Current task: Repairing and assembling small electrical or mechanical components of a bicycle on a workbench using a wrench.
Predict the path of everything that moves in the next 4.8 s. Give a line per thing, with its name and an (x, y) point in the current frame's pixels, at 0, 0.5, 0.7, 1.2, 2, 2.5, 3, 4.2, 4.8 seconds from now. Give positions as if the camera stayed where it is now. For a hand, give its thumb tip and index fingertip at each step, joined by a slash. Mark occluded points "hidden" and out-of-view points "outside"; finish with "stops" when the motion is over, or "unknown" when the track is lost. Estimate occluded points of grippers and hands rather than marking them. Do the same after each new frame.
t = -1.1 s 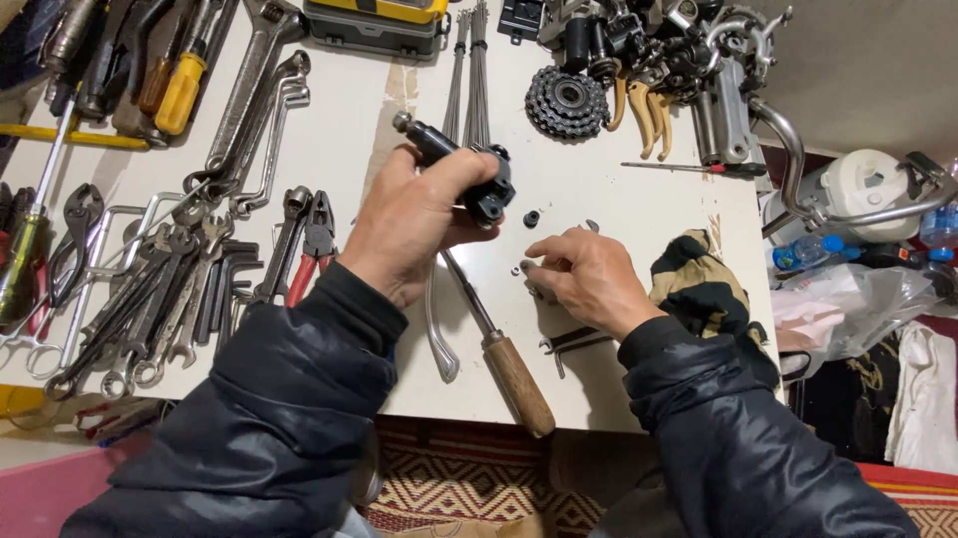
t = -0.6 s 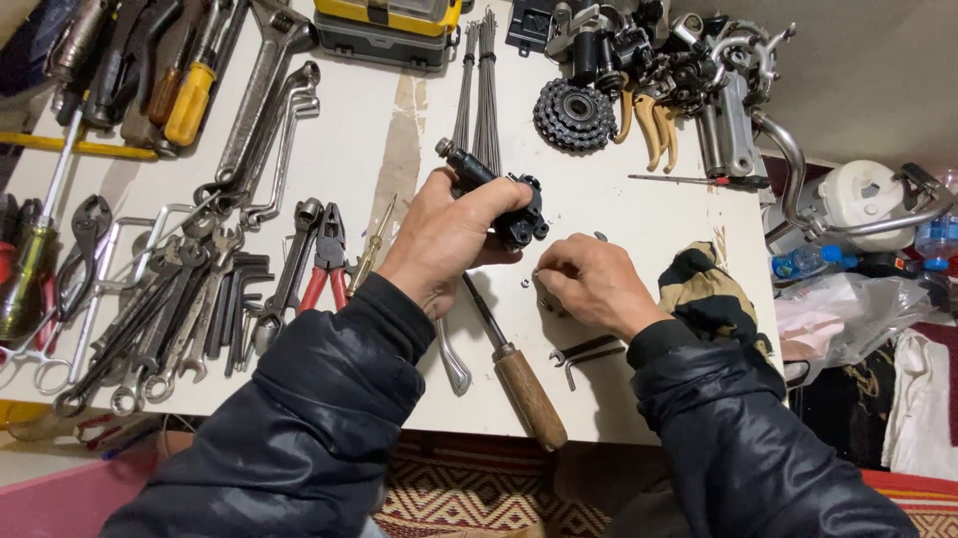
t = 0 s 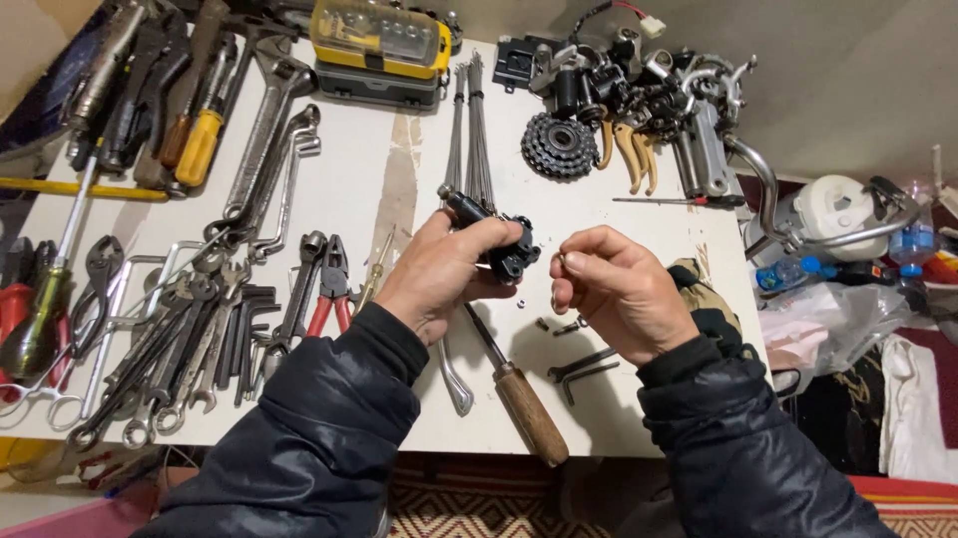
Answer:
black brake lever housing: (494, 236) (499, 232) (507, 236) (523, 246) (519, 248) (520, 249) (519, 246) (478, 208) (458, 179)
wooden-handled screwdriver: (510, 378) (510, 378) (510, 378) (510, 378) (510, 378) (510, 378) (510, 378) (504, 367) (530, 357)
left hand: (522, 230)/(494, 223) (532, 227)/(498, 222) (540, 234)/(504, 224) (559, 252)/(516, 234) (555, 248)/(506, 232) (554, 255)/(502, 232) (553, 247)/(507, 231) (501, 201)/(484, 204) (474, 172)/(473, 182)
right hand: (570, 259)/(564, 248) (580, 257)/(568, 244) (580, 258)/(568, 248) (571, 264)/(563, 258) (560, 266)/(558, 263) (562, 268)/(562, 278) (571, 275)/(570, 261) (492, 420)/(507, 343) (535, 388)/(542, 339)

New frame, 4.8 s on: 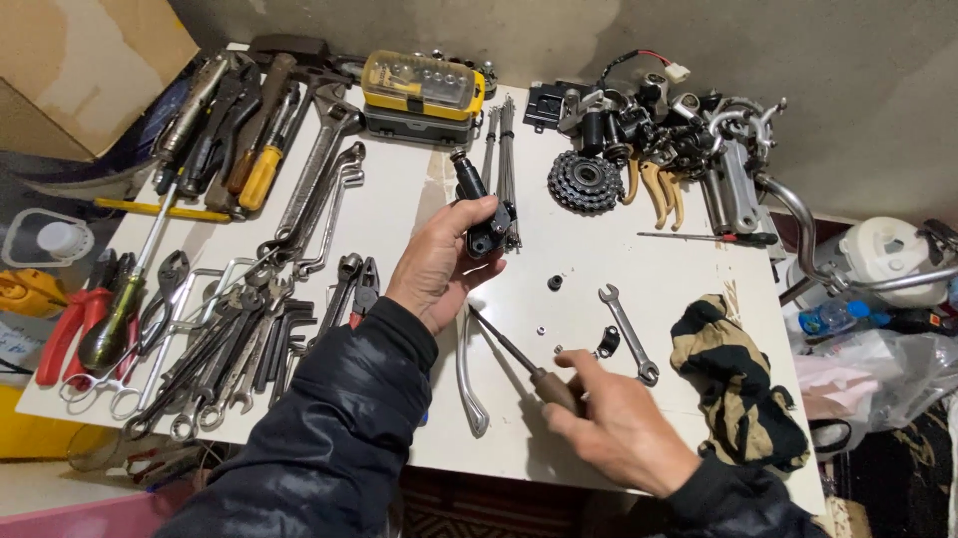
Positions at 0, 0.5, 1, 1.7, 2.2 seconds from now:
wooden-handled screwdriver: (542, 378) (572, 372) (542, 398) (541, 394) (550, 393)
left hand: (492, 200)/(493, 210) (483, 205)/(473, 201) stops
right hand: (546, 410)/(557, 364) (583, 405)/(584, 368) (543, 432)/(549, 383) (533, 438)/(546, 384) (534, 425)/(556, 382)

